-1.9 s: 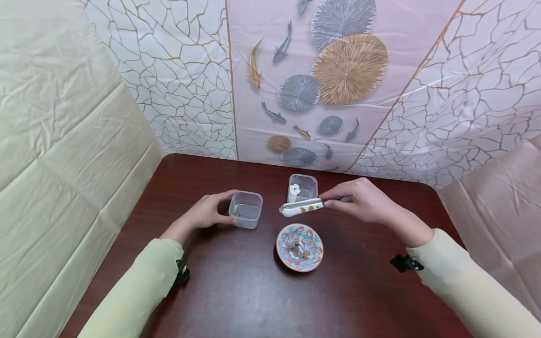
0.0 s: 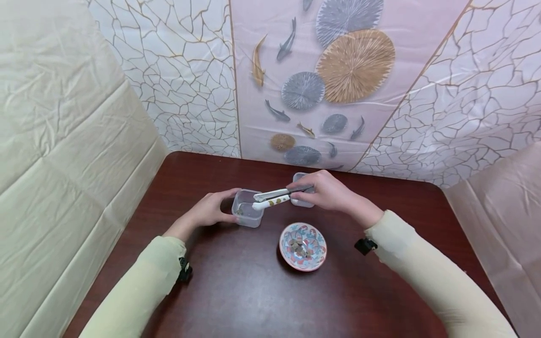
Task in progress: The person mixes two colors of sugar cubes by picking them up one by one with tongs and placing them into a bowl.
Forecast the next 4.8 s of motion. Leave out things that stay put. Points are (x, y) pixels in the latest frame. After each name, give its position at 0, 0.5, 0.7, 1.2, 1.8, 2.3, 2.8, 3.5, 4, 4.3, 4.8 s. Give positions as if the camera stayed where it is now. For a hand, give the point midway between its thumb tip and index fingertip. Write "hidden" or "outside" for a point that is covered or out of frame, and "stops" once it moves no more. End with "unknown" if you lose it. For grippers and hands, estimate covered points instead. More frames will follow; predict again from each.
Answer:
white patterned tongs with gray handle: (281, 196) (260, 197) (258, 200) (255, 199) (256, 198) (268, 196) (294, 200) (321, 227) (324, 231) (316, 220) (301, 206)
brown sugar cube: hidden hidden hidden hidden (240, 204) (247, 201) (270, 203) (295, 232) hidden hidden hidden
right hand: (295, 193) (274, 194) (270, 196) (267, 195) (268, 195) (282, 194) (311, 197) (335, 223) (337, 226) (330, 217) (315, 203)

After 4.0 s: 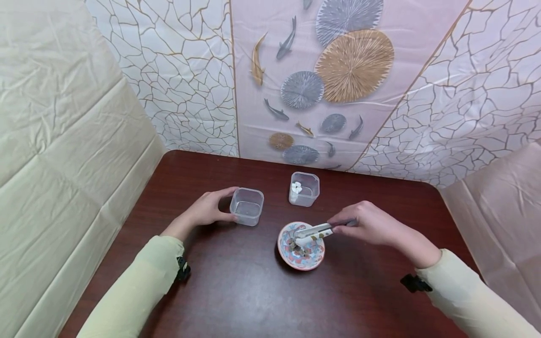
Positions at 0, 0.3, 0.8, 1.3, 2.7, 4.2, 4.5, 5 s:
white patterned tongs with gray handle: (322, 230) (315, 219) (300, 205) (275, 197) (256, 197) (255, 199) stops
right hand: (335, 225) (328, 216) (314, 202) (287, 194) (269, 191) (268, 195) stops

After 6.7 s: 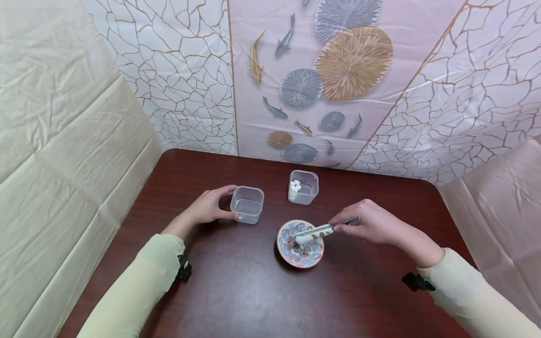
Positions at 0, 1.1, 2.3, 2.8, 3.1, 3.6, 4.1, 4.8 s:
white patterned tongs with gray handle: (322, 231) (287, 200) (252, 199) (252, 199) (251, 199) (261, 193) (269, 192) (312, 208)
brown sugar cube: hidden hidden hidden hidden (235, 204) (241, 199) (247, 197) (285, 214)
right hand: (337, 225) (302, 198) (264, 194) (265, 195) (264, 194) (274, 190) (283, 190) (326, 204)

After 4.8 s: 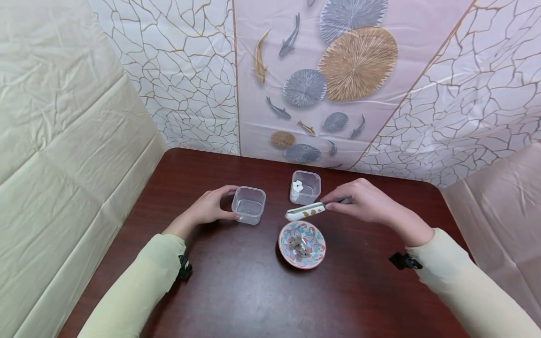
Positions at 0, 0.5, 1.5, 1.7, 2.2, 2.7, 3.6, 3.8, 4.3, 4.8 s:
white patterned tongs with gray handle: (314, 208) (329, 228) (266, 199) (264, 201) (258, 203) (252, 204) (254, 198) (259, 196) (278, 194) (303, 201)
brown sugar cube: hidden hidden hidden hidden hidden hidden (238, 204) (240, 202) (254, 198) (276, 204)
right hand: (329, 205) (342, 222) (279, 195) (276, 197) (269, 199) (264, 201) (268, 195) (273, 194) (292, 192) (321, 198)

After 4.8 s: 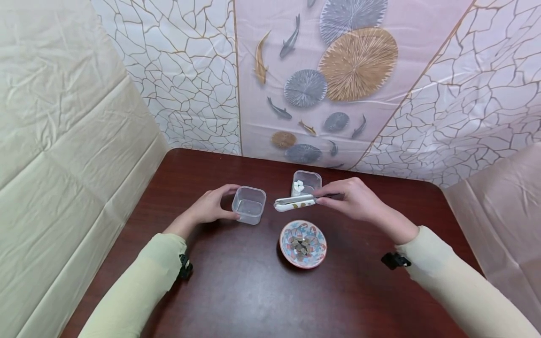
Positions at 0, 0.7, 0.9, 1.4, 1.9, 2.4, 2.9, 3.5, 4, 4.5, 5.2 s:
white patterned tongs with gray handle: (303, 201) (326, 223) (327, 225) (327, 226) (330, 221) (332, 209) (334, 198) (338, 190) (337, 183) (327, 181) (318, 183)
brown sugar cube: (276, 204) (298, 226) (299, 229) (300, 230) hidden hidden hidden hidden hidden hidden hidden
right hand: (321, 198) (343, 220) (343, 223) (344, 223) (346, 218) (350, 207) (352, 197) (355, 188) (351, 180) (341, 178) (331, 181)

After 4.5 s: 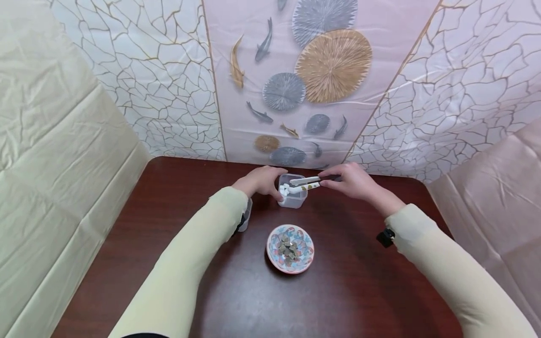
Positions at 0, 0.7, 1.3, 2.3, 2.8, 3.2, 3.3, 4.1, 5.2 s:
white patterned tongs with gray handle: (311, 183) (302, 185) (303, 186) (300, 183) (301, 180) (306, 180) (304, 180) (296, 181) (306, 181)
right hand: (325, 180) (315, 182) (316, 183) (312, 179) (314, 176) (317, 177) (316, 178) (308, 177) (320, 178)

